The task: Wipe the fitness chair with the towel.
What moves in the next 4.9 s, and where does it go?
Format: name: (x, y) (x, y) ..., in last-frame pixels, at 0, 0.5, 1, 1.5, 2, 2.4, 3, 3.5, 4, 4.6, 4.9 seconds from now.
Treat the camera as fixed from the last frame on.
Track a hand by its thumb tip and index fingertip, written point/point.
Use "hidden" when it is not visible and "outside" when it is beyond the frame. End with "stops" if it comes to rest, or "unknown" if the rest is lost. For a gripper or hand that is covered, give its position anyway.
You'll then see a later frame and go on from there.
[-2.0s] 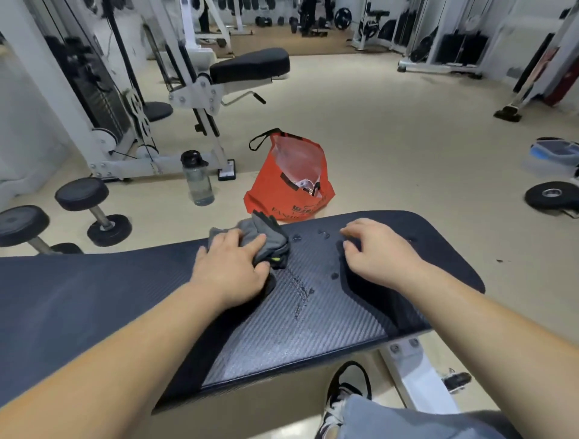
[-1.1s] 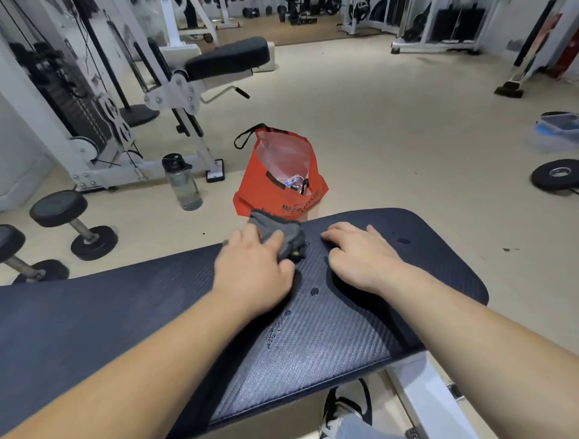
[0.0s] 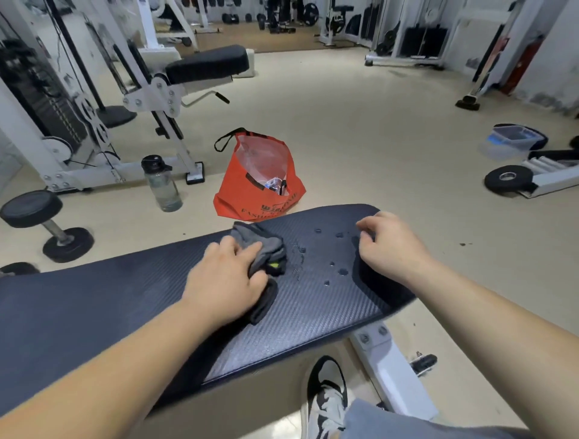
gray towel with black trim: (258, 253) (283, 264) (353, 286) (319, 242) (360, 211) (361, 211) (379, 250) (376, 250) (369, 254) (353, 239) (362, 229)
left hand: (262, 269)/(257, 242) (303, 279)/(284, 256) (364, 306)/(354, 263) (324, 257)/(318, 231) (363, 221)/(353, 206) (363, 222)/(356, 207) (384, 275)/(378, 251) (385, 275)/(379, 249) (356, 219)/(364, 237) (375, 265)/(365, 235) (401, 266)/(389, 232)
right hand: (365, 232)/(354, 228) (396, 244)/(387, 249) (392, 237)/(390, 231) (405, 241)/(390, 227) (421, 238)/(410, 225) (428, 211)/(419, 230) (414, 218)/(416, 242) (406, 217)/(409, 240) (378, 203)/(347, 227) (414, 229)/(410, 248) (429, 214)/(416, 242)

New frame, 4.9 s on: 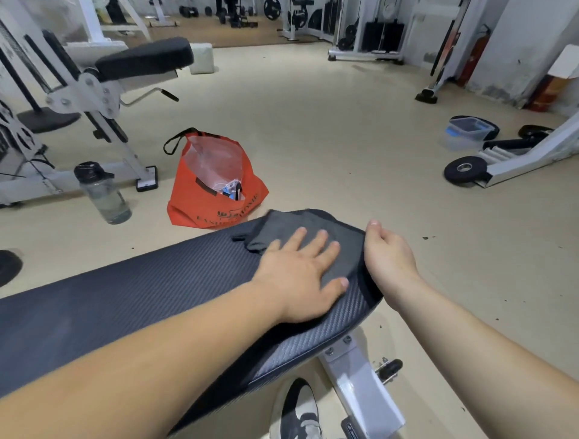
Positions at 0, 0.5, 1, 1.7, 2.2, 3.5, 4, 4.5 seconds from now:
gray towel with black trim: (306, 241) (316, 225) (272, 223) (168, 285) (167, 272) (62, 297) outside outside
left hand: (347, 282)/(337, 242) (347, 252)/(341, 223) (291, 245)/(288, 219) (198, 320)/(201, 277) (217, 299)/(211, 264) (121, 322)/(132, 288) outside outside
right hand: (377, 220)/(365, 252) (379, 210)/(364, 234) (360, 223)/(368, 253) (241, 231)/(251, 252) (211, 232)/(210, 243) (104, 257)/(118, 272) outside outside/(6, 325)

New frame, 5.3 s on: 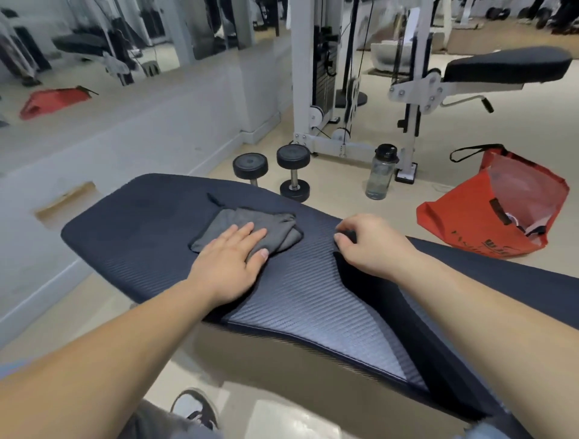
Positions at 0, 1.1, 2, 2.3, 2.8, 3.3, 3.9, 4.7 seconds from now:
gray towel with black trim: (251, 232) (309, 218) (166, 239) (176, 255) (110, 226) (131, 187) (214, 218) (116, 198)
left hand: (265, 248)/(263, 228) (315, 237)/(324, 219) (174, 260)/(183, 236) (185, 283)/(205, 256) (120, 243)/(135, 224) (149, 193)/(148, 182) (216, 237)/(230, 218) (116, 210)/(119, 195)
right hand: (337, 234)/(335, 232) (352, 224)/(347, 216) (242, 231)/(240, 232) (214, 230)/(212, 228) (144, 215)/(155, 223) (230, 192)/(250, 202) (262, 192)/(255, 195) (116, 221)/(137, 204)

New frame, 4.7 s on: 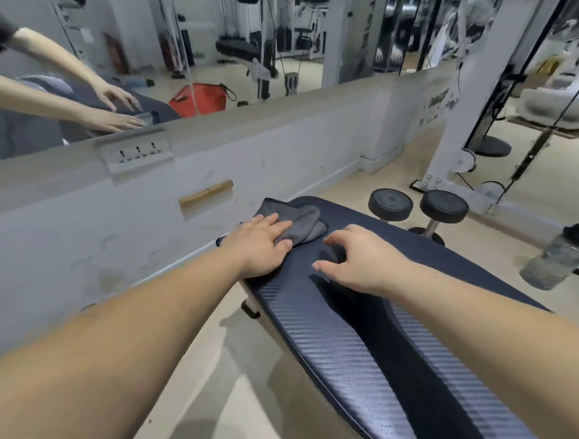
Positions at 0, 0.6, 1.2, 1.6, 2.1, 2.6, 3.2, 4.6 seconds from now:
gray towel with black trim: (289, 223) (300, 196) (237, 254) (304, 341) outside outside hidden hidden
left hand: (290, 239)/(289, 219) (295, 205)/(295, 195) (252, 269)/(240, 266) (342, 373)/(306, 337) outside outside unknown
right hand: (310, 265)/(323, 243) (301, 273)/(313, 241) (308, 268)/(315, 256) (447, 373)/(458, 411) outside unknown

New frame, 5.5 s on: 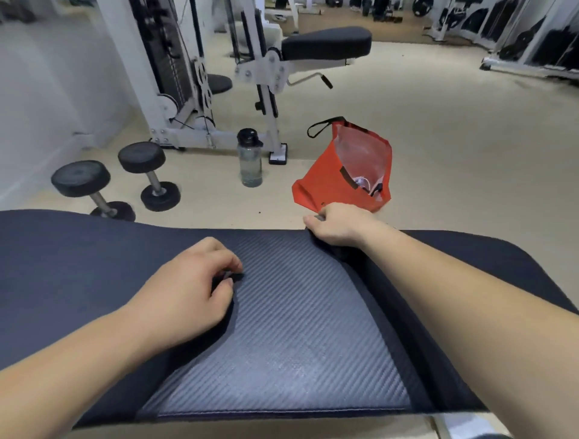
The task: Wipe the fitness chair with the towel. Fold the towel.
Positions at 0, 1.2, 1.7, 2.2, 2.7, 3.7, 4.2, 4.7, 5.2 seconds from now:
gray towel with black trim: (326, 226) outside outside (59, 231) outside (235, 248) hidden hidden hidden
left hand: (229, 279)/(245, 276) outside outside outside outside (202, 246)/(216, 226) unknown
right hand: (306, 215)/(324, 231) outside outside/(6, 203) (47, 258)/(69, 250) outside (261, 239)/(261, 223) unknown

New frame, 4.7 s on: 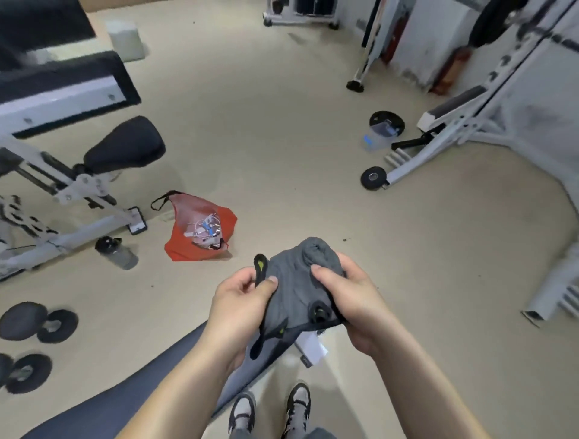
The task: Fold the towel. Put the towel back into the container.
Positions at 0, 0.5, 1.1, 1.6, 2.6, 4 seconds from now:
gray towel with black trim: (297, 290) (482, 266) (566, 200) (473, 75) (422, 11) (381, 105)
left hand: (275, 279)/(282, 279) (473, 270)/(491, 266) (545, 183)/(553, 176) (496, 75)/(484, 63) (420, 6)/(424, 2) (380, 105)/(382, 105)
right hand: (313, 267)/(307, 258) (478, 254)/(475, 249) (568, 187)/(556, 186) (487, 58)/(463, 78) (430, 2)/(422, 14) (389, 110)/(386, 112)

